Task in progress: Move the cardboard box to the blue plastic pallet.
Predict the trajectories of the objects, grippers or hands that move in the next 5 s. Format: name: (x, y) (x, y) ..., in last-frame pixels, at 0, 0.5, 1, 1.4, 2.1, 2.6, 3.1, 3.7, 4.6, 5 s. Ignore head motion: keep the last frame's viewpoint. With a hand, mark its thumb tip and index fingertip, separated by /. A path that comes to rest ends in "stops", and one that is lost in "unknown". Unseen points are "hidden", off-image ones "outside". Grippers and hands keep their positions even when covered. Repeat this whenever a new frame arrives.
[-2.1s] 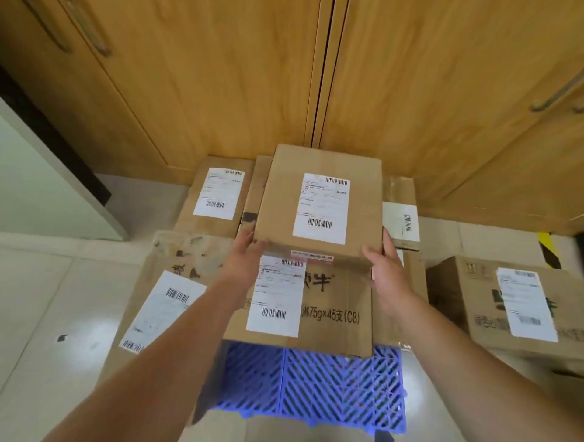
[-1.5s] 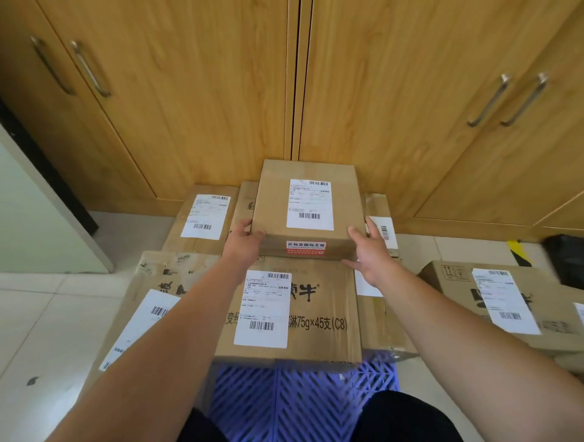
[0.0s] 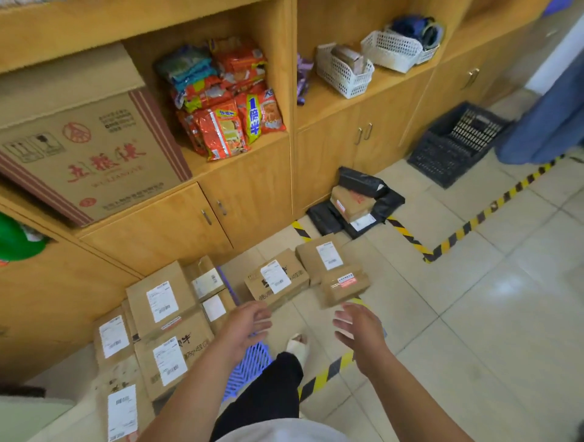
square cardboard box with off-center shipping label: (323, 257) (323, 257) (323, 257) (323, 257) (324, 256) (326, 251) (327, 210) (386, 273) (215, 380) (153, 371)
left hand: (266, 304)/(268, 306) (301, 223)/(303, 226) (316, 196)/(319, 196) (349, 215)/(350, 212) (318, 256)/(307, 263) (315, 251)/(303, 258) (337, 228)/(317, 230) (458, 300)/(447, 325) outside (127, 441)/outside
right hand: (345, 311)/(341, 309) (385, 217)/(379, 218) (386, 180)/(380, 182) (375, 174)/(373, 178) (339, 247)/(341, 252) (332, 240)/(334, 246) (338, 189)/(336, 195) (383, 220)/(376, 223) (232, 317)/(228, 319) (172, 321)/(179, 322)

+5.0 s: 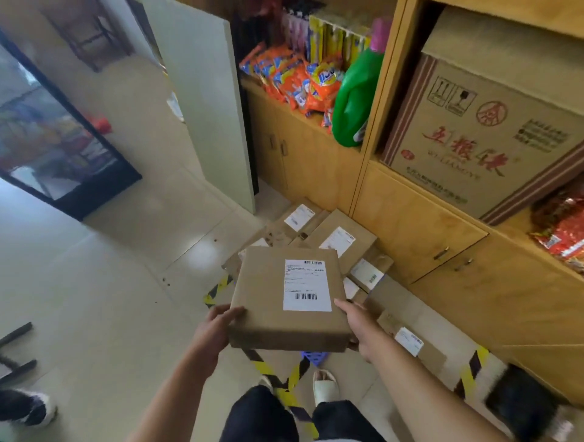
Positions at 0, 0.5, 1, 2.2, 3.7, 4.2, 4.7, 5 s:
square cardboard box with off-center shipping label: (290, 296) (325, 255) (343, 232) stops
rectangular cardboard box with black Chinese print: (412, 343) (412, 343) (412, 343) (412, 343) (412, 343) (404, 349) (425, 387) (436, 427)
left hand: (243, 311)/(240, 309) (290, 238)/(289, 236) (311, 229)/(312, 222) (309, 300)/(311, 304) unknown
right hand: (335, 300)/(335, 302) (346, 270)/(342, 275) (348, 257)/(350, 255) (338, 328)/(335, 327) (455, 416)/(452, 416) (426, 359)/(432, 369) (489, 402)/(473, 413) outside

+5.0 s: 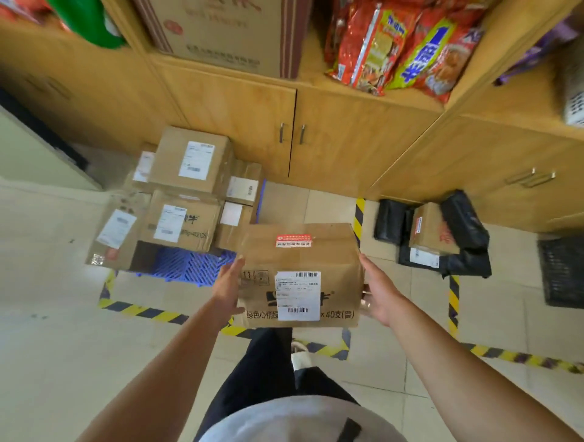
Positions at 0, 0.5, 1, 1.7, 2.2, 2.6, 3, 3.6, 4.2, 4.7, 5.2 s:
rectangular cardboard box with black Chinese print: (298, 275) (248, 332) (175, 351) (111, 274) (154, 228) (177, 212) (171, 213) stops
left hand: (245, 255)/(243, 267) (179, 389)/(169, 391) (75, 413)/(72, 394) (13, 324)/(13, 305) (88, 246)/(89, 234) (117, 226)/(122, 212) (100, 228)/(100, 221) (85, 247)/(96, 245) (284, 376)/(292, 378) (382, 338)/(382, 338) (360, 304)/(366, 306)
right hand: (358, 253)/(350, 265) (322, 326)/(312, 334) (207, 363)/(237, 348) (134, 303)/(156, 285) (170, 246)/(181, 234) (187, 236)/(187, 221) (170, 245)/(190, 243) (140, 305)/(138, 292) outside (489, 440)/(480, 428) (460, 348)/(454, 347)

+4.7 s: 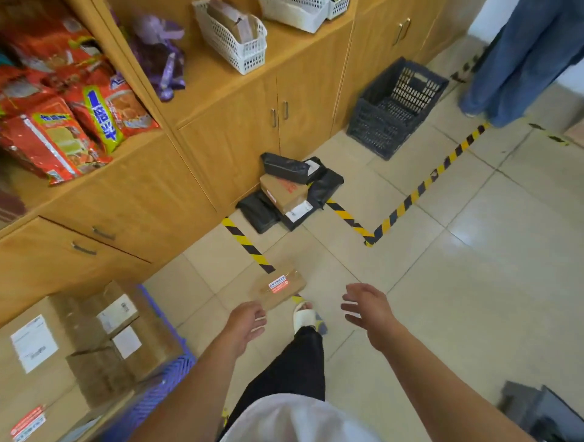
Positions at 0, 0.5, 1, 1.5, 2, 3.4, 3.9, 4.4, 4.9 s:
small cardboard box with red and white sticker: (279, 286) (279, 286) (282, 286) (269, 289) (185, 297) (29, 420) (103, 377) (132, 317) (97, 294)
left hand: (260, 307)/(263, 306) (256, 295)/(259, 292) (276, 292)/(267, 299) (264, 302)/(258, 309) (165, 341)/(154, 341) outside (38, 426)/(47, 428) (100, 346)/(113, 346) (55, 386)/(26, 400)
right hand: (351, 292)/(346, 290) (329, 250)/(327, 253) (294, 280)/(301, 275) (275, 272)/(276, 266) (190, 267)/(188, 264) outside (63, 351)/(114, 324) (101, 321)/(130, 286) (59, 320)/(79, 282)

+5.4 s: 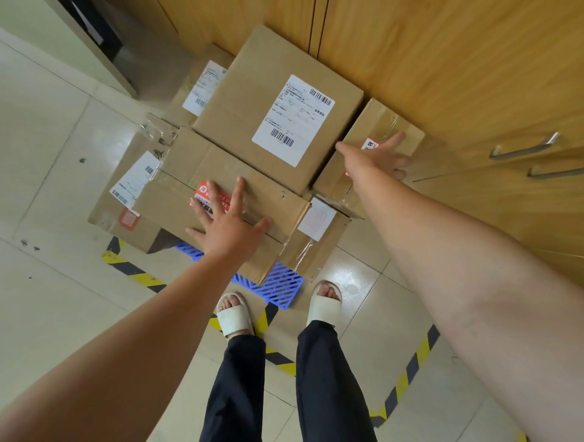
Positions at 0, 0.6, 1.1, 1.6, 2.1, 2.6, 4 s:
small cardboard box with red and white sticker: (369, 155) (372, 159) (374, 158) (373, 157) (392, 168) (373, 161) (365, 169)
left hand: (270, 217)/(242, 177) (270, 216)/(241, 177) (261, 199)/(232, 164) (236, 144)/(201, 116) (237, 144)/(205, 119) (232, 140)/(210, 123) (200, 317)/(199, 307)
right hand: (336, 144)/(398, 136) (362, 167)/(408, 175) (341, 166)/(403, 170) (336, 160)/(395, 156) (344, 178)/(409, 164) (355, 180)/(391, 153) (367, 379)/(366, 380)

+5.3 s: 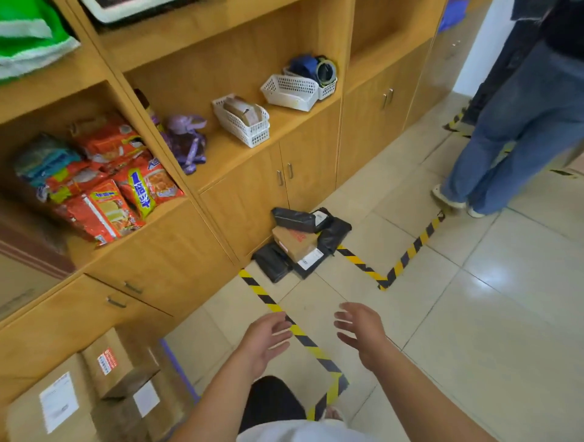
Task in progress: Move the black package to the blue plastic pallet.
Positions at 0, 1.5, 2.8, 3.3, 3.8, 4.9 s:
black plastic package with white shipping label: (295, 220) (290, 219) (307, 203) (257, 371) outside outside
left hand: (283, 316)/(288, 317) (308, 212)/(297, 224) (341, 196)/(322, 207) (306, 385)/(277, 378) outside outside
right hand: (342, 308)/(339, 308) (357, 211)/(358, 218) (331, 175)/(325, 187) (283, 328)/(272, 342) outside outside

